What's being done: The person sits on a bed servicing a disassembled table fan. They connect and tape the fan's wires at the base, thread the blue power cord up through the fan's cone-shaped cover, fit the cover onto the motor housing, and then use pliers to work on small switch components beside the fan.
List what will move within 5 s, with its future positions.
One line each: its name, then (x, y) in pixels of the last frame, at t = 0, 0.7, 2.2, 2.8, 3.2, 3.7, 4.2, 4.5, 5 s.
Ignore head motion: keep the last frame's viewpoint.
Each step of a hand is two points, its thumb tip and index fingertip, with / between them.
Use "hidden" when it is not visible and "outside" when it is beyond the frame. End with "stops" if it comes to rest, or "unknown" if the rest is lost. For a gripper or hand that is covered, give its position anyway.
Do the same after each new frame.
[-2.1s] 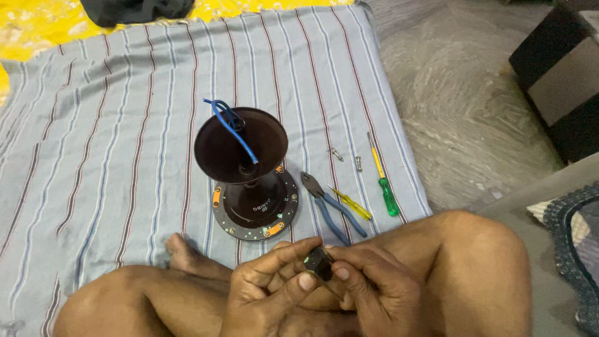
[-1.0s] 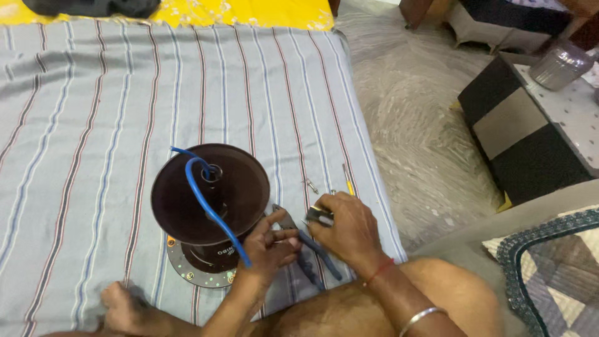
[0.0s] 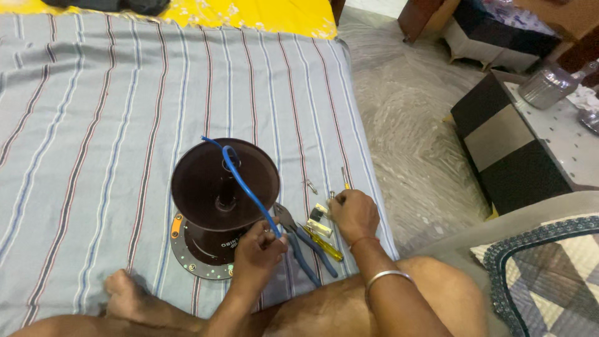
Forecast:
small steel bolt: (332, 196) (285, 261) (281, 256) stops
left hand: (285, 239)/(280, 221) (274, 260)/(278, 249) (268, 248)/(272, 245) (268, 249)/(271, 246) (269, 249)/(273, 247) (270, 248)/(274, 247) (273, 249)/(275, 246) (272, 246)/(276, 245) (268, 240)/(270, 254)
right hand: (334, 202)/(339, 201) (280, 257)/(281, 255) (285, 244)/(282, 240) (282, 244)/(278, 241) (286, 245)/(281, 239) (289, 239)/(283, 239) (290, 242)/(283, 240) (290, 247)/(282, 235) (286, 252)/(279, 240)

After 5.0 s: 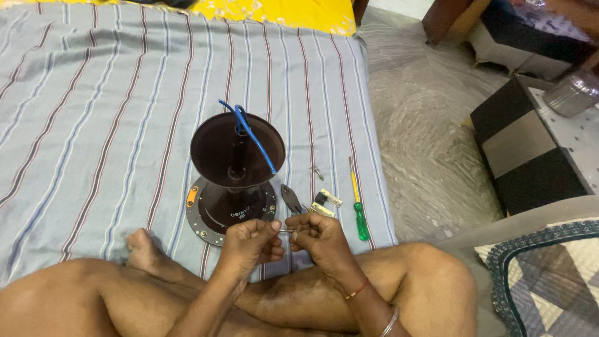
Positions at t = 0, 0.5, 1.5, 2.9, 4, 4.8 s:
black rubber bush with metal shackle plates: (324, 201) (324, 201) (324, 201) (319, 207) (316, 206) (302, 228)
left hand: (276, 222)/(277, 235) (274, 222)/(274, 241) (280, 223)/(280, 242) (283, 222)/(282, 237) (277, 221)/(275, 235) (279, 222)/(280, 223)
right hand: (292, 235)/(287, 223) (339, 191)/(335, 187) (320, 203)/(330, 197) (320, 209)/(320, 199) (313, 213)/(319, 200) (307, 222)/(309, 217)

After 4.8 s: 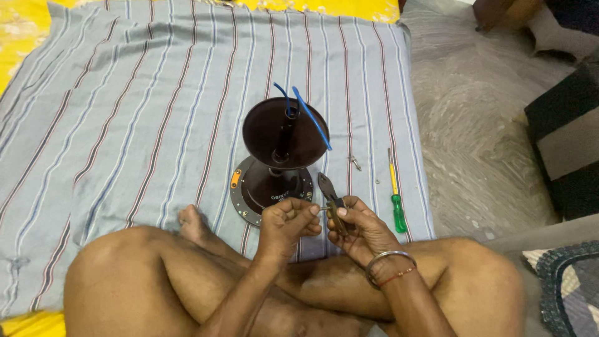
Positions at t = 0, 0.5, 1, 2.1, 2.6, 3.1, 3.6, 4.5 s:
black rubber bush with metal shackle plates: (337, 214) (329, 211) (317, 214) (317, 221) (322, 218) (313, 214) stops
small steel nut: (378, 182) (378, 182) (378, 182) hidden hidden (327, 211) (325, 213) hidden
left hand: (314, 208)/(315, 209) (318, 213)/(314, 210) (306, 210)/(305, 211) (305, 210)/(313, 203) (309, 210)/(314, 204) (318, 214)/(318, 207) (321, 217)/(320, 206) (323, 220)/(322, 207)
right hand: (341, 210)/(343, 205) (328, 217)/(336, 205) (318, 215)/(322, 208) (352, 190)/(354, 183) (378, 185)/(371, 184) (330, 216)/(331, 208) (327, 214)/(326, 208) (327, 210)/(337, 214)

